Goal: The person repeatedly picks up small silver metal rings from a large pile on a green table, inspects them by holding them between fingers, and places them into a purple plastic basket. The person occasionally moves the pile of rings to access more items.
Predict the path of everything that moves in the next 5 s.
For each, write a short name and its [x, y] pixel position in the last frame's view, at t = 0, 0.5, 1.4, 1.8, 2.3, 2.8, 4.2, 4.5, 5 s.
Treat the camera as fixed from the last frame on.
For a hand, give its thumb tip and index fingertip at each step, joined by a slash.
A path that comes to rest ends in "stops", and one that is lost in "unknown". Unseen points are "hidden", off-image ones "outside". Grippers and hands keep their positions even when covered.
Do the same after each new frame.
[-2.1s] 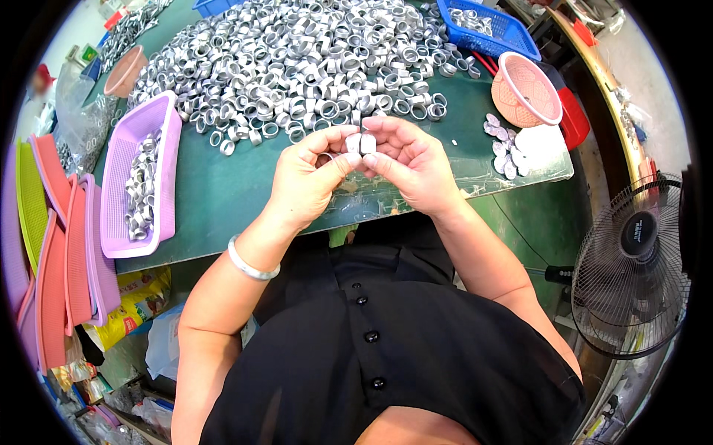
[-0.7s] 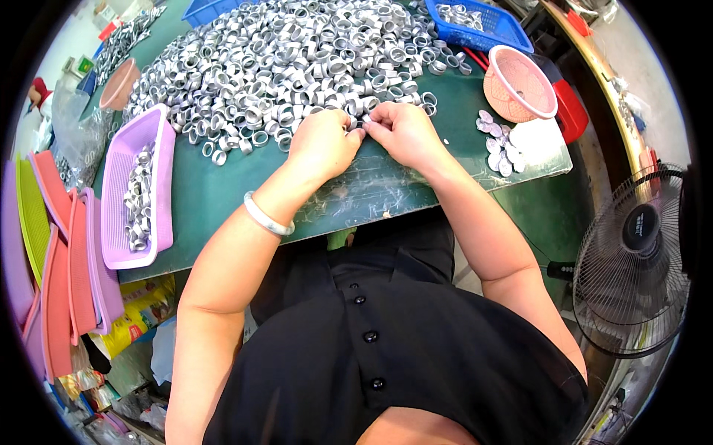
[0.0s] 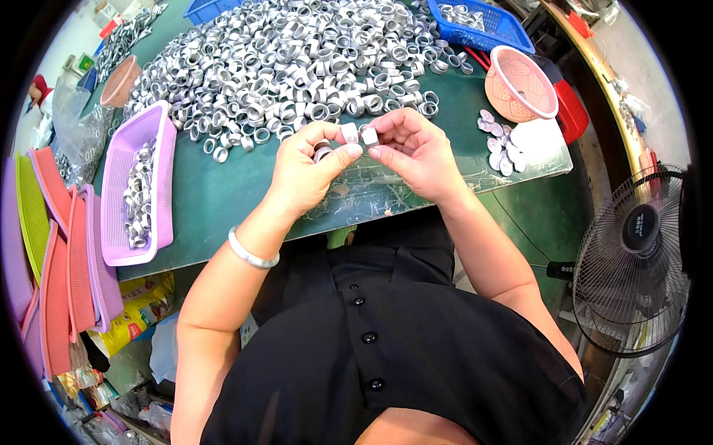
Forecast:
handful of silver rings: [322, 150] [318, 169] [317, 183] [320, 186] [319, 191] [316, 180] [316, 176] [156, 156] hidden
silver metal ring: [350, 132] [348, 151] [334, 148] [336, 152] [336, 160] hidden hidden hidden hidden
silver metal ring: [369, 136] [364, 151] [374, 145] [365, 145] [355, 151] [346, 152] [345, 158] hidden hidden
left hand: [358, 150]/[351, 143] [353, 172]/[346, 142] [312, 138]/[342, 154] [315, 144]/[343, 158] [316, 152]/[343, 163] [338, 157]/[338, 157] [339, 176]/[334, 163] [177, 152]/[169, 138] [298, 131]/[282, 105]
right hand: [374, 151]/[376, 131] [368, 167]/[360, 135] [394, 137]/[366, 151] [382, 132]/[363, 155] [363, 135]/[355, 160] [348, 140]/[345, 163] [345, 156]/[335, 177] [374, 148]/[369, 137] [384, 140]/[363, 129]

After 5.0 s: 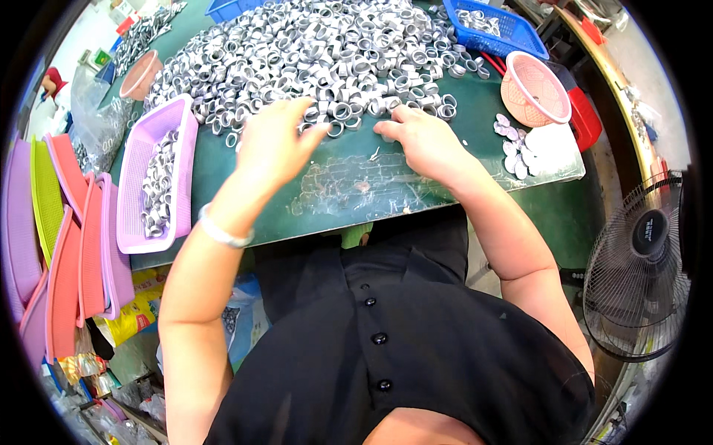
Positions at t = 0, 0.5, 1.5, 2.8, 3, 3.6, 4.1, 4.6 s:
purple plastic basket: [156, 176] [156, 176] [156, 176] [172, 204] [165, 274] [193, 302] [183, 327] [155, 349]
silver metal ring: hidden [344, 112] [323, 153] hidden hidden hidden hidden hidden
silver metal ring: [385, 129] [383, 127] [346, 150] hidden hidden hidden hidden hidden
left hand: [321, 128]/[306, 103] [350, 127]/[343, 100] [303, 134]/[340, 139] [181, 286]/[153, 263] [191, 354]/[162, 329] [204, 351]/[198, 335] [212, 340]/[206, 341] [219, 336]/[210, 336]
right hand: [404, 140]/[383, 130] [391, 143]/[384, 119] [358, 149]/[343, 144] [180, 122]/[180, 123] [164, 196]/[156, 189] [176, 285]/[159, 267] [179, 324]/[147, 325] [167, 344]/[133, 356]

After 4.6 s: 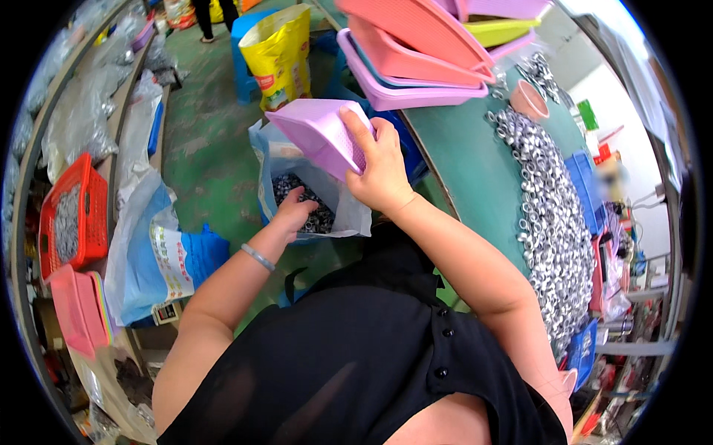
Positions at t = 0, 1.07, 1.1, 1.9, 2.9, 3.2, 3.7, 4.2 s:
purple plastic basket: [321, 136] [467, 150] stops
large pile of silver rings: [554, 222] [554, 222] [554, 222] [538, 236] [529, 240] [528, 237] [528, 244] [524, 242]
left hand: [315, 203]/[298, 186] [423, 165]/[409, 148] [430, 175]/[420, 154] [544, 224]/[546, 214] [535, 239]/[535, 229] [539, 238]/[540, 230] [488, 298]/[508, 294] [495, 275]/[515, 252]
right hand: [354, 166]/[344, 116] [552, 277]/[558, 270] [555, 275]/[561, 268] [564, 251]/[573, 249] [552, 263]/[555, 259] [550, 267]/[555, 259] [526, 257]/[530, 249] [527, 252]/[527, 241]

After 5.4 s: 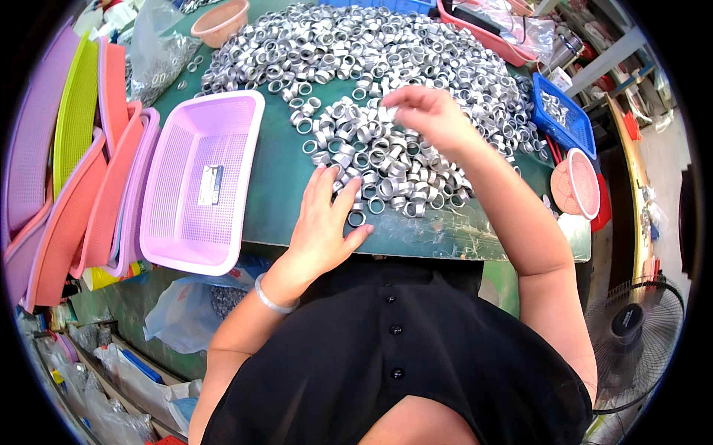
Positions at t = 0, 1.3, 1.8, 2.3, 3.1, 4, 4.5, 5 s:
large pile of silver rings: [379, 95] [379, 95] [379, 95] [389, 94] [390, 97] [404, 111] stops
left hand: [363, 227]/[358, 180] [359, 224]/[353, 180] [357, 225]/[350, 178] [361, 220]/[353, 170] [366, 218]/[351, 163] [350, 222]/[348, 187] [358, 229]/[360, 209] [354, 230]/[359, 213]
right hand: [399, 116]/[388, 107] [567, 99]/[568, 97] [466, 106]/[466, 89] [392, 136]/[399, 107] [452, 114]/[450, 91] [443, 204]/[444, 191] [426, 225]/[428, 216] [429, 243]/[426, 226]

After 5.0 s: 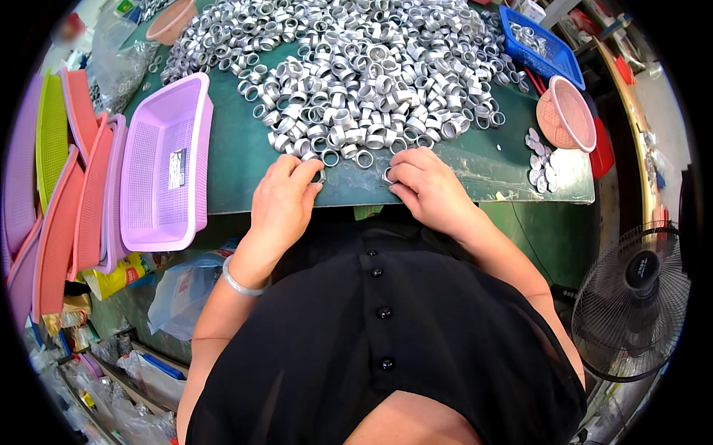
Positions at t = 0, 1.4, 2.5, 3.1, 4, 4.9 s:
silver metal ring: [316, 176] [348, 170] hidden [321, 175] [334, 201] [182, 159]
silver metal ring: [390, 175] [372, 159] hidden hidden hidden hidden
silver metal ring: hidden hidden [348, 136] [352, 157] [344, 169] hidden
silver metal ring: hidden hidden [363, 142] [372, 148] [384, 147] hidden
left hand: [314, 186]/[316, 167] [327, 159]/[354, 162] [348, 139]/[348, 144] [358, 176]/[355, 140] [326, 148]/[360, 165] [191, 152]/[187, 130]
right hand: [399, 189]/[391, 171] [388, 146]/[369, 165] [368, 155]/[371, 147] [373, 164]/[371, 135] [396, 140]/[376, 151] [345, 124]/[349, 116]

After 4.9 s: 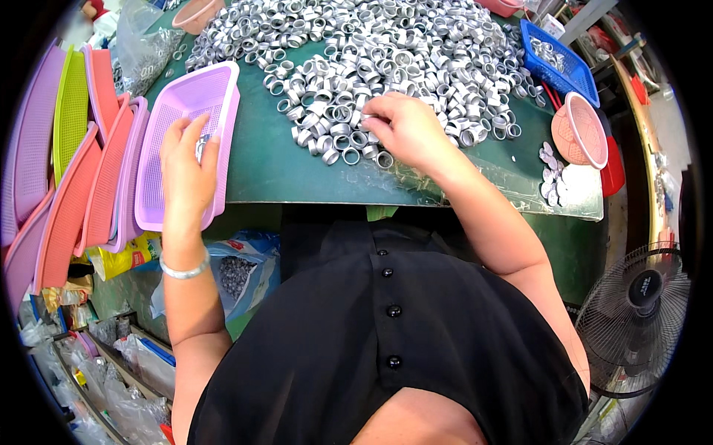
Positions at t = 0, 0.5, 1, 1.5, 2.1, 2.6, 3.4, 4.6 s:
silver metal ring: hidden [359, 139] [368, 145] [368, 156] [335, 169] hidden hidden hidden
silver metal ring: [367, 118] [392, 131] [386, 149] [397, 147] hidden hidden hidden hidden
silver metal ring: hidden hidden hidden hidden [353, 155] [367, 144] [372, 155] [292, 161]
left hand: [214, 138]/[211, 117] [351, 149]/[354, 140] [365, 155]/[364, 131] [347, 137]/[368, 158] [360, 166]/[357, 158] [364, 144]/[364, 153] [365, 146]/[378, 158] [294, 155]/[301, 144]
right hand: [368, 124]/[372, 117] [394, 145]/[392, 125] [390, 163]/[383, 139] [412, 135]/[391, 158] [386, 172]/[394, 157] [390, 169]/[393, 148] [389, 172]/[389, 151] [392, 161]/[389, 146]

